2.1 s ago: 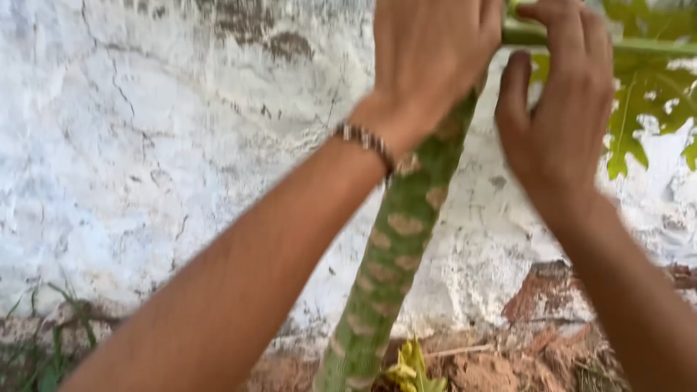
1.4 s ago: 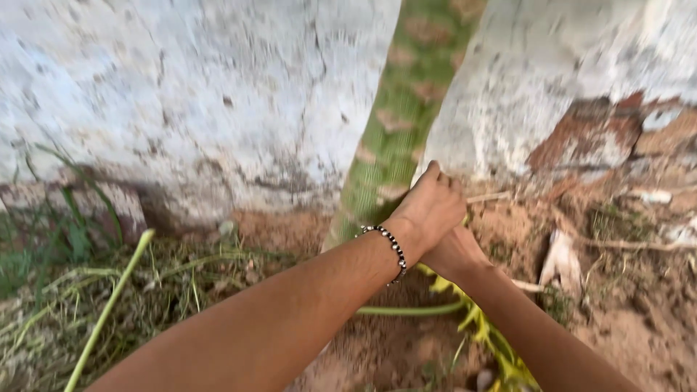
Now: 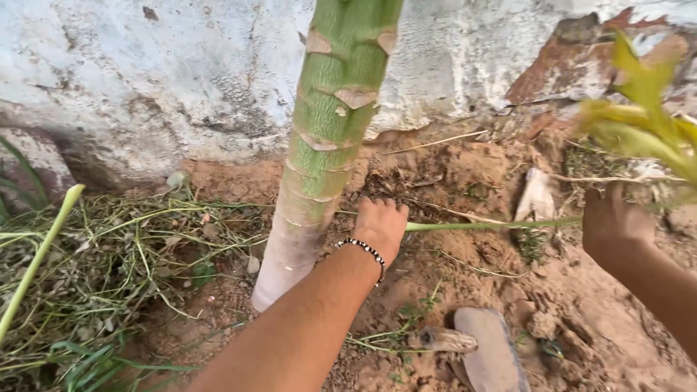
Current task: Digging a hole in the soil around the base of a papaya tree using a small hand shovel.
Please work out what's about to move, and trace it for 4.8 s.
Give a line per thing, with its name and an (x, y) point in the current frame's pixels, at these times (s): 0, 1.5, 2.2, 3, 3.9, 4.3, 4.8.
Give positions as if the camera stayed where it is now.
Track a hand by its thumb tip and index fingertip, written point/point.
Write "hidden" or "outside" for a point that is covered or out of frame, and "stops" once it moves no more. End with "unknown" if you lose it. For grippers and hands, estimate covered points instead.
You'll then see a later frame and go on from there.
small hand shovel with wooden handle: (470, 344) (470, 344) (470, 344) (465, 331) (384, 267) (369, 243) (371, 255)
yellowing papaya leaf with long stalk: (604, 212) (494, 274) stops
left hand: (384, 238)/(392, 212) (367, 267)/(379, 243) (262, 323)/(263, 316) (372, 272)/(386, 242) (380, 252)/(378, 246) (350, 272)/(345, 264) (331, 282)/(331, 273)
right hand: (586, 214)/(584, 194) (474, 250)/(480, 236) (376, 367)/(368, 334) (449, 288)/(453, 273) (377, 190)/(383, 196) (368, 199)/(372, 207) (376, 208)/(382, 202)

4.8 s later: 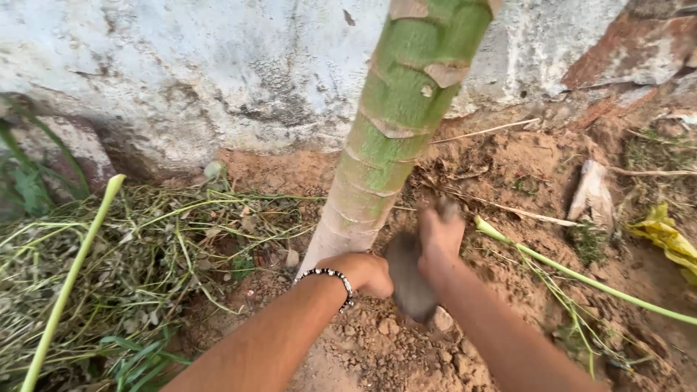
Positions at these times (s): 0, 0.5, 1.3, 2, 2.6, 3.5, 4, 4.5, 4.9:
small hand shovel with wooden handle: (419, 261) (410, 254) (383, 287) (377, 288) (375, 298) (360, 292) (299, 301) (241, 293) (226, 255)
left hand: (375, 290)/(373, 279) (358, 292)/(349, 287) (333, 305)/(337, 296) (313, 318)/(307, 303) (280, 311)/(281, 301) (284, 314)/(283, 297) (256, 290)/(261, 282) (226, 285)/(232, 281) (220, 223)/(214, 240)
right hand: (423, 210)/(430, 202) (423, 198)/(443, 185) (386, 232)/(383, 253) (410, 225)/(414, 225) (405, 231)/(403, 239) (379, 239)/(376, 255) (306, 270)/(306, 286) (238, 266)/(250, 276) (214, 234)/(218, 245)

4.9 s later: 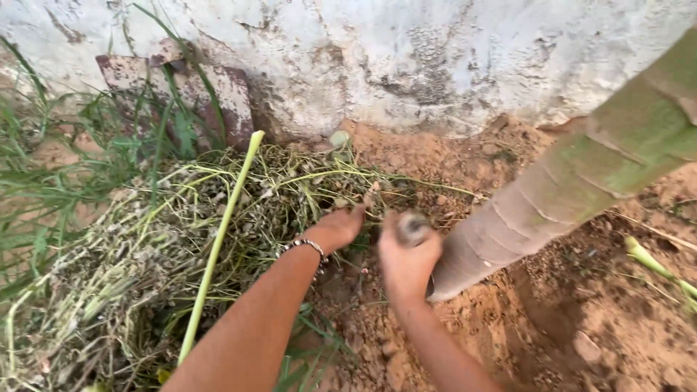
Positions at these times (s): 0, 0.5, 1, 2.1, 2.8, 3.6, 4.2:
small hand shovel with wooden handle: (412, 240) (397, 254) (398, 228) (382, 199) (393, 216) (314, 260) (268, 196)
yellow-green papaya leaf with long stalk: (213, 253) (213, 253) (213, 253) (213, 253) (213, 253) (213, 253) (161, 225)
pile of wilted weeds: (191, 256) (191, 256) (191, 256) (160, 249) (186, 255) (170, 250) (103, 249)
left hand: (364, 201)/(346, 217) (358, 213)/(348, 225) (349, 235)/(354, 219) (303, 174)/(319, 162) (340, 251)/(351, 198) (277, 232)/(298, 203) (210, 228)/(235, 184)
right hand: (390, 214)/(390, 226) (403, 209)/(418, 219) (409, 163)/(409, 183) (366, 161)/(387, 159) (409, 158)/(414, 170) (325, 207)/(334, 218) (229, 175)/(242, 194)

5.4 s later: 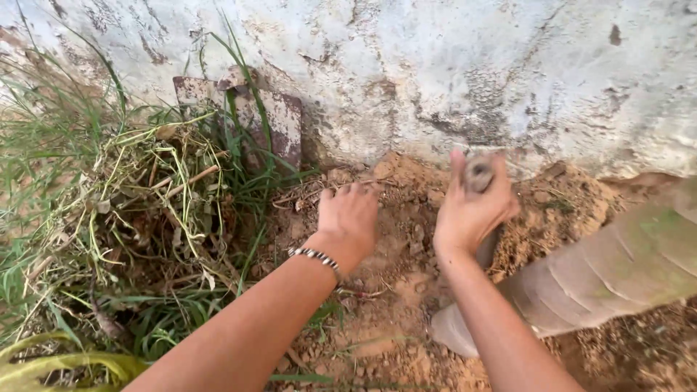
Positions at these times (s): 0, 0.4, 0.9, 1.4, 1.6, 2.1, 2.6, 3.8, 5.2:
small hand shovel with wooden handle: (480, 196) (335, 235) (463, 194) (410, 246) (444, 227) (422, 269) (439, 268) (416, 292) (431, 232)
left hand: (370, 232)/(368, 194) (307, 189)/(318, 167) (349, 216)/(354, 199) (361, 227)/(367, 212) (363, 238)/(365, 216) (345, 230)/(354, 225) (346, 292)/(338, 272) (349, 252)/(339, 214) (347, 221)/(339, 226)
right hand: (458, 148)/(468, 175) (313, 226)/(321, 217) (419, 176)/(436, 185) (435, 206)/(449, 208) (442, 185)/(460, 190) (446, 235)/(465, 233) (449, 221)/(452, 236) (415, 249)/(413, 267) (458, 191)/(467, 214)

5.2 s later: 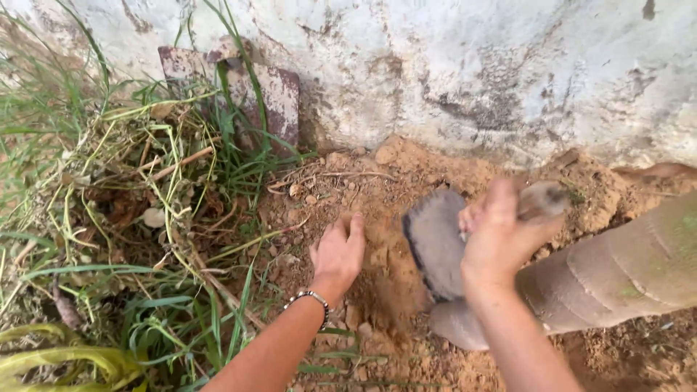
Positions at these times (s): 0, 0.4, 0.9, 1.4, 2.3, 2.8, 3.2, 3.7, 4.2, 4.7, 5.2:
small hand shovel with wooden handle: (457, 231) (436, 257) (449, 270) (453, 258) (423, 295) (464, 273) (492, 322) (500, 336) (500, 362) (491, 349) (436, 298)
left hand: (356, 214)/(347, 218) (356, 218)/(345, 223) (355, 222)/(347, 228) (358, 228)/(347, 229) (369, 258)/(342, 241) (362, 211)/(341, 208) (380, 192)/(364, 184) (456, 208)/(427, 199) (464, 221)/(432, 204) (416, 265)/(382, 245) (371, 267)/(339, 252)
right hand: (490, 186)/(501, 212) (466, 198)/(472, 211) (485, 203)/(487, 220) (479, 203)/(488, 214) (392, 263)/(394, 289) (428, 228)/(446, 237) (435, 318)/(478, 346) (456, 338)/(496, 358) (454, 322)/(468, 346) (454, 290)/(465, 330) (422, 235)/(414, 256)

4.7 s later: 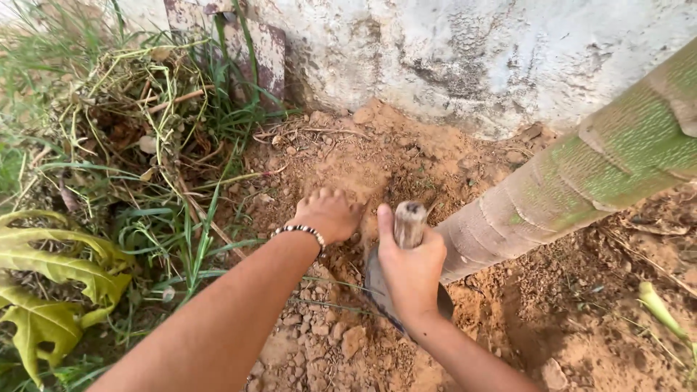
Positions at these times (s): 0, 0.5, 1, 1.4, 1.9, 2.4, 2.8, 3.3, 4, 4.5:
small hand shovel with wooden handle: (401, 261) (362, 217) (351, 180) (353, 155) (330, 203) (360, 232) (361, 201) (322, 232) (370, 220) (360, 202)
left hand: (364, 204)/(342, 190) (331, 207)/(308, 196) (314, 207)/(289, 190) (317, 191)/(302, 172) (317, 221)/(301, 200) (327, 242)/(310, 199) (308, 217)/(303, 202) (286, 212)/(307, 212) (316, 226)/(285, 206) (308, 206)/(297, 189)
right hand: (379, 214)/(384, 246) (355, 164)/(350, 184) (329, 158)/(330, 175) (345, 114)/(351, 135) (303, 180)/(309, 205) (338, 208)/(350, 224) (354, 166)/(361, 182) (294, 209)/(297, 230) (380, 165)/(390, 174) (370, 155)/(376, 165)

